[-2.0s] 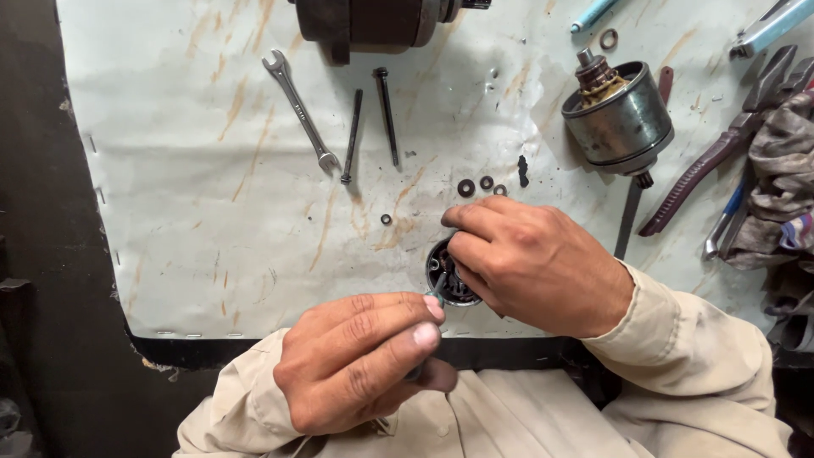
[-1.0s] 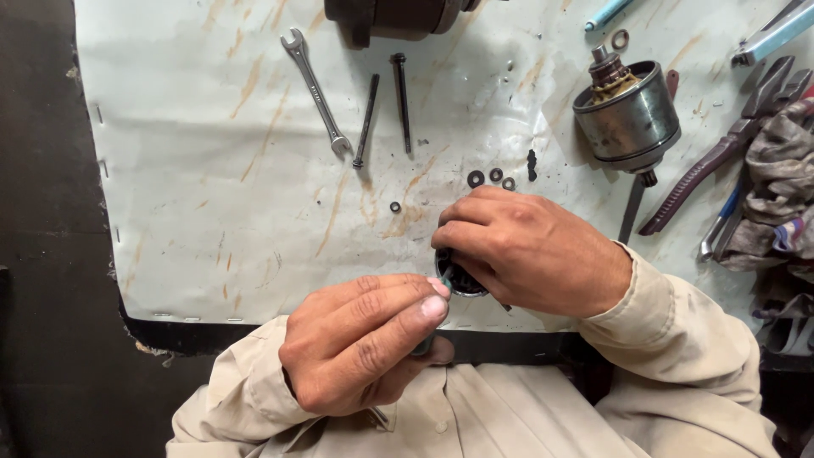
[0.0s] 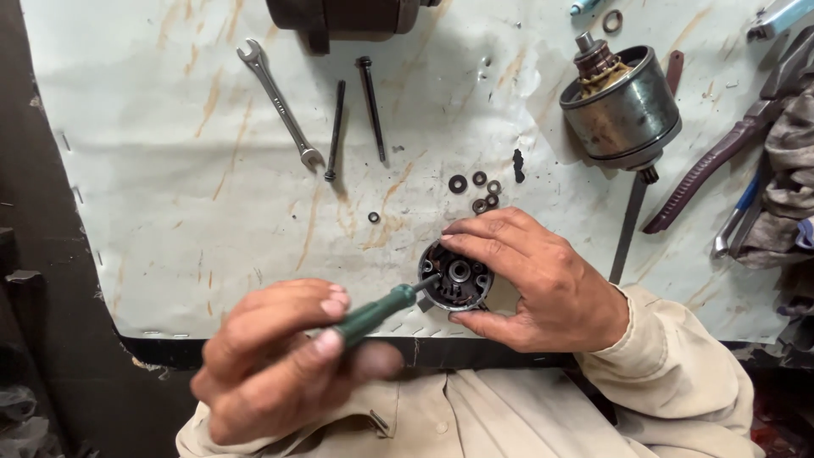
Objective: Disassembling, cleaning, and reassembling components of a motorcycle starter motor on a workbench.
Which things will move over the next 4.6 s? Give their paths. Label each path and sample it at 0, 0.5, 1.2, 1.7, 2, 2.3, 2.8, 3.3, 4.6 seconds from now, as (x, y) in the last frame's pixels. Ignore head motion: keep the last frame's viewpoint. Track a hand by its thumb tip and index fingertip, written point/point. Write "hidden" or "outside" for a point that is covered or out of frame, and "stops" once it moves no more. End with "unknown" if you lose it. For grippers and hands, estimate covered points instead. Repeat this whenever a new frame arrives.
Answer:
green-handled screwdriver: (375, 312) (365, 299) (362, 289) (377, 307) (374, 303) (374, 305) (375, 330) (368, 366) (378, 379)
round starter motor end cap: (455, 274) (452, 275) (452, 275) (457, 277) (458, 278) (456, 279) (451, 284) (450, 301) (446, 304)
left hand: (385, 341)/(327, 330) (349, 323)/(312, 302) (347, 315)/(294, 287) (368, 332)/(318, 311) (354, 324)/(314, 303) (362, 333)/(326, 321) (391, 375)/(337, 364) (338, 397)/(322, 389) (323, 405)/(319, 402)
right hand: (460, 316)/(447, 238) (457, 319)/(446, 238) (455, 320)/(447, 237) (463, 323)/(451, 236) (463, 322)/(451, 237) (462, 325)/(450, 240) (458, 327)/(444, 241) (472, 355)/(459, 259) (468, 357)/(454, 256)

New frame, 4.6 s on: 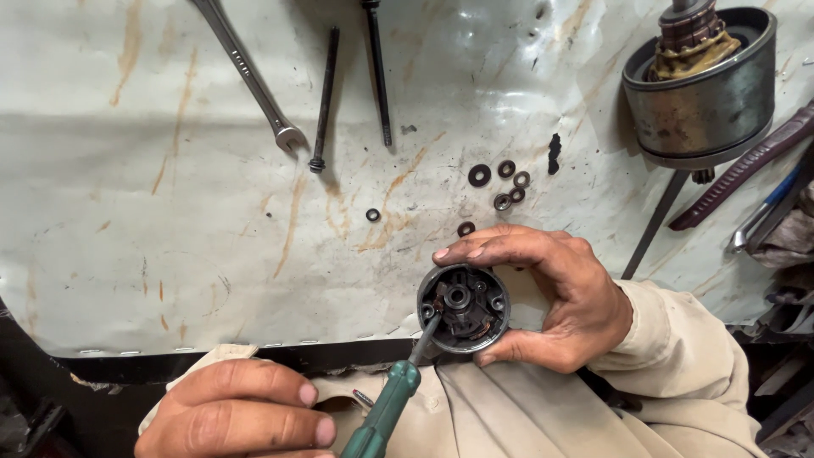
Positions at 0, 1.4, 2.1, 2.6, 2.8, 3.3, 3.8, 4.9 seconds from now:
green-handled screwdriver: (390, 405) (391, 400) (376, 398) (383, 398) (371, 396) (368, 402) (355, 345) (302, 252)
round starter motor end cap: (463, 307) (456, 309) (454, 303) (453, 304) (453, 303) (456, 315) (458, 298) (438, 287)
left hand: (326, 443)/(324, 444) outside/(351, 449) outside/(306, 455) outside outside (357, 439)/outside (323, 358)/(305, 386) (272, 237)/(214, 260)
right hand: (485, 362)/(478, 254) (471, 364)/(467, 263) (458, 351)/(463, 267) (457, 352)/(459, 269) (458, 351)/(459, 270) (464, 357)/(462, 277) (461, 342)/(449, 262) (431, 324)/(442, 246)

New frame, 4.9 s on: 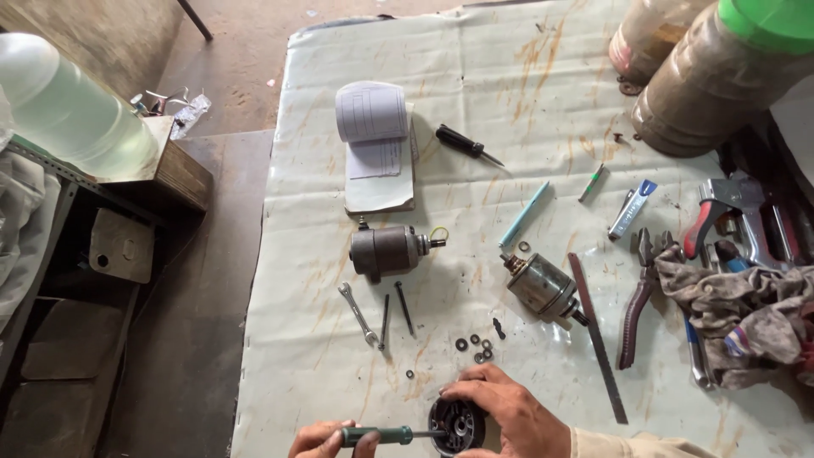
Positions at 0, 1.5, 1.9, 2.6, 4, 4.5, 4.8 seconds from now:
green-handled screwdriver: (385, 436) (395, 439) (403, 448) (400, 411) (374, 429) stops
round starter motor end cap: (457, 424) (471, 426) (452, 439) (433, 402) (439, 424) (438, 424) (442, 429)
left hand: (369, 429)/(337, 426) outside/(417, 366) outside/(445, 381) (452, 434)/(416, 363) (453, 443)/(416, 408) (455, 444)/(416, 400) (459, 449)/(423, 401)
right hand: (458, 457)/(452, 393) outside/(480, 386) outside/(449, 413) (453, 393)/(439, 383) (442, 421)/(450, 414) (452, 415)/(451, 403) (472, 435)/(452, 419)

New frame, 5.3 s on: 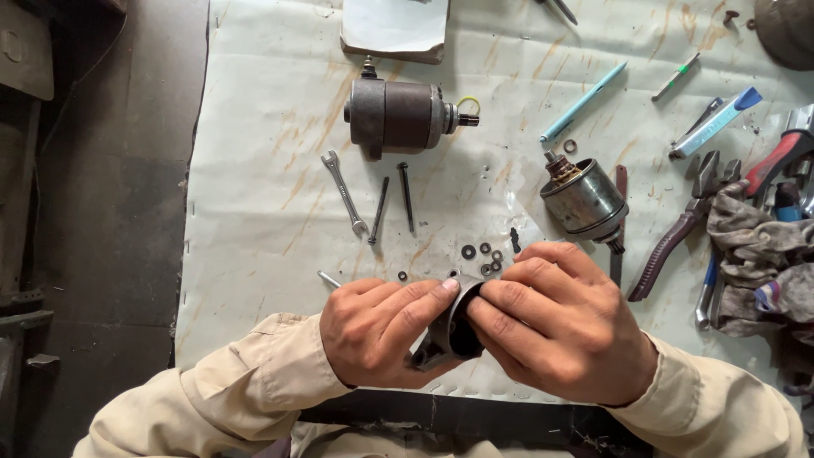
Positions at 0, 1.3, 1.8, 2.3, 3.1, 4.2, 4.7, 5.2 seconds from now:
green-handled screwdriver: (364, 309) (366, 310) (369, 303) (367, 299) (357, 293) (363, 288) (370, 291) (370, 295)
round starter motor end cap: (455, 322) (464, 328) (456, 326) (452, 315) (439, 278) (434, 260) (443, 265) (446, 269)
steel motor body with armature: (582, 198) (582, 198) (582, 198) (582, 198) (582, 198) (580, 246) (514, 299) (515, 294)
left hand: (466, 347)/(448, 281) (467, 358)/(454, 282) (466, 355)/(454, 280) (460, 341)/(452, 272) (441, 311)/(422, 251) (443, 291)/(417, 226) (440, 294)/(441, 231) (442, 297)/(439, 237)
right hand: (477, 314)/(475, 299) (478, 313)/(479, 282) (479, 312)/(476, 275) (475, 307)/(474, 269) (617, 192)/(647, 157) (572, 287)/(595, 212) (509, 339)/(527, 260) (507, 330)/(531, 255)

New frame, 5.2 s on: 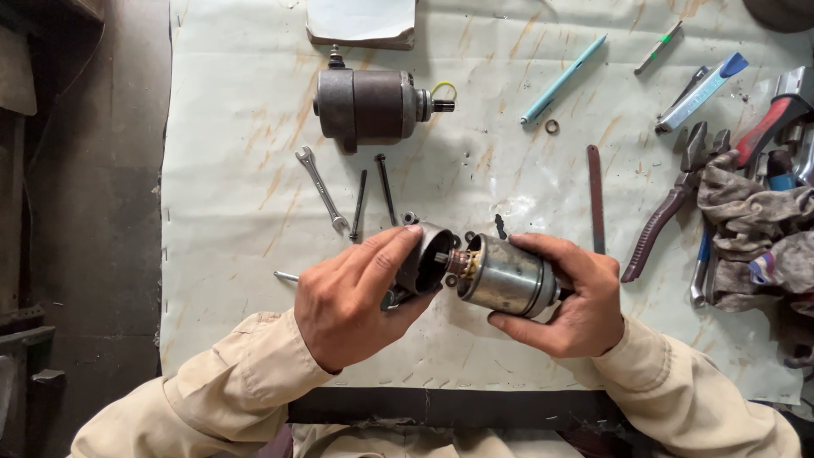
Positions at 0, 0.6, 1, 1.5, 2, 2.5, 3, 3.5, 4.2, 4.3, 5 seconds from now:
green-handled screwdriver: (348, 291) (327, 275) (325, 269) (326, 270) (332, 275) (335, 279) (340, 283) (347, 284) (355, 289) (356, 292) (356, 297)
round starter motor end cap: (426, 258) (399, 241) (387, 232) (397, 233) (400, 241) (410, 249) (419, 256) (424, 256) stops
steel motor body with armature: (505, 277) (584, 212) (595, 189) (578, 190) (553, 209) (488, 274) (481, 277) (478, 278) (479, 279) (473, 282) (481, 268)
left hand: (426, 287)/(414, 226) (417, 273)/(376, 202) (404, 261)/(364, 193) (410, 261)/(374, 198) (410, 272)/(384, 209) (413, 280)/(409, 223) (414, 285)/(425, 232) (410, 286)/(427, 233) (420, 280)/(429, 239) (422, 285)/(431, 243) (427, 301)/(424, 244)
right hand: (498, 316)/(516, 236) (621, 247)/(578, 190) (645, 213)/(583, 179) (620, 215)/(573, 175) (577, 240)/(562, 192) (482, 309)/(496, 236) (472, 313)/(488, 237) (465, 313)/(489, 241) (465, 318)/(485, 242) (459, 317)/(485, 246) (466, 324)/(491, 235)

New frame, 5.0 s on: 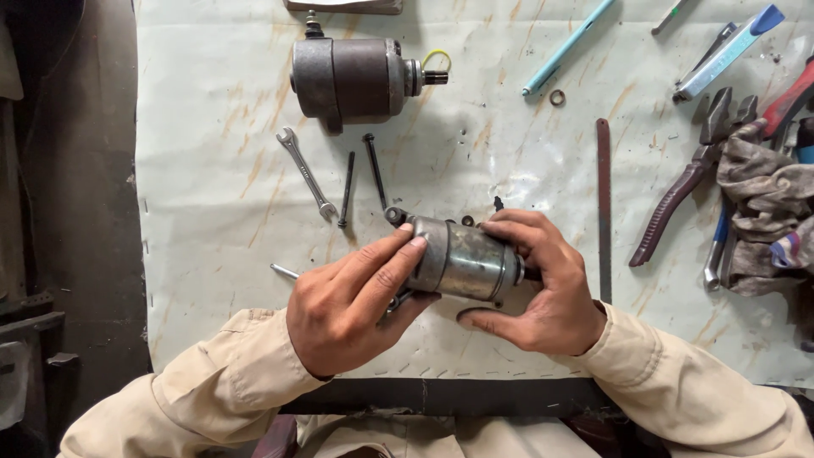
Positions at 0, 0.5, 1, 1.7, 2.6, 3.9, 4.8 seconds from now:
green-handled screwdriver: (346, 296) (324, 311) (310, 290) (333, 302) (314, 312) (339, 338) (348, 336)
round starter motor end cap: (422, 252) (399, 261) (380, 282) (410, 270) (361, 296) (381, 323) (387, 335)
steel motor body with armature: (478, 263) (453, 281) (428, 261) (463, 220) (441, 257) (456, 285) (461, 308)
left hand: (423, 297)/(417, 240) (401, 295)/(403, 236) (409, 308)/(379, 242) (396, 364)/(407, 241) (358, 345)/(381, 292) (379, 394)/(425, 292) (401, 406)/(430, 269)
right hand: (465, 319)/(489, 226) (455, 327)/(499, 259) (428, 313)/(443, 201) (481, 200)/(442, 182) (471, 309)/(438, 194) (477, 345)/(454, 204) (505, 379)/(435, 232)

